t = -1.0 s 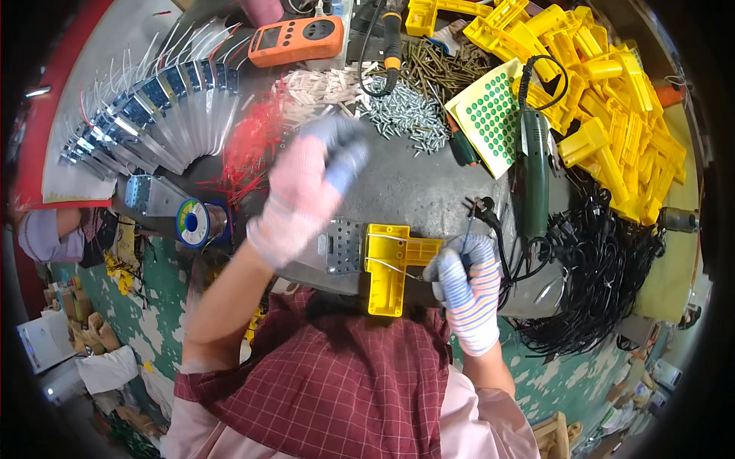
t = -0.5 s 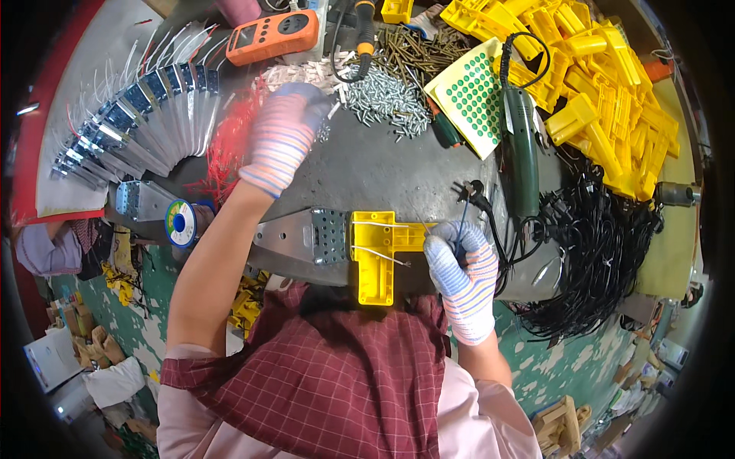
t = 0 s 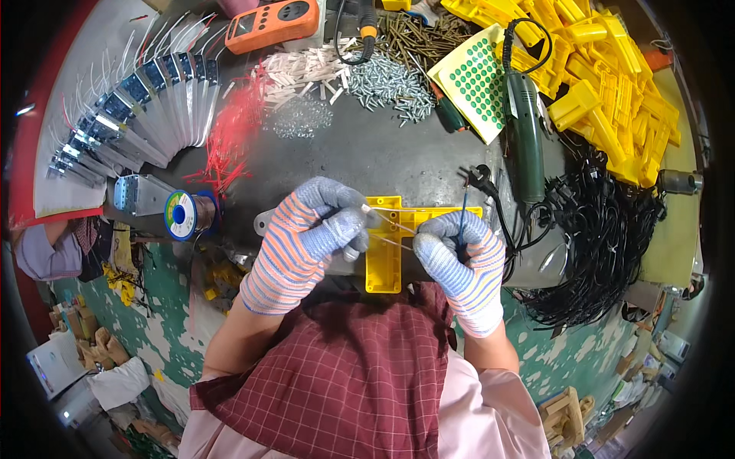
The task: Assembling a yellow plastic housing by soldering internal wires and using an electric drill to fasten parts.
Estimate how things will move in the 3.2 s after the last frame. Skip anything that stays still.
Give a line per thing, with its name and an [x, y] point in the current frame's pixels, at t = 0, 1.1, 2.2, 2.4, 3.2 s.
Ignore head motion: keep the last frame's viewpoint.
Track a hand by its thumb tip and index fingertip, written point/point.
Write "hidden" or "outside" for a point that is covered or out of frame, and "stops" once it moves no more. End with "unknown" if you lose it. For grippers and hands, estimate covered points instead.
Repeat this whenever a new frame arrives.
black power cord with blue and brown wire ends: [462, 224] [469, 233] [499, 261] [500, 259] [510, 261]
small white insulating sleeve: [366, 209] [379, 228] [401, 262] [404, 267] [415, 273]
left hand: [352, 216]/[354, 201] [368, 239]/[367, 232] [396, 236]/[400, 217] [385, 222]/[389, 209] [363, 221]/[353, 206]
right hand: [416, 243]/[419, 233] [421, 246]/[430, 246] [407, 248]/[407, 230] [417, 250]/[423, 240] [416, 247]/[424, 236]

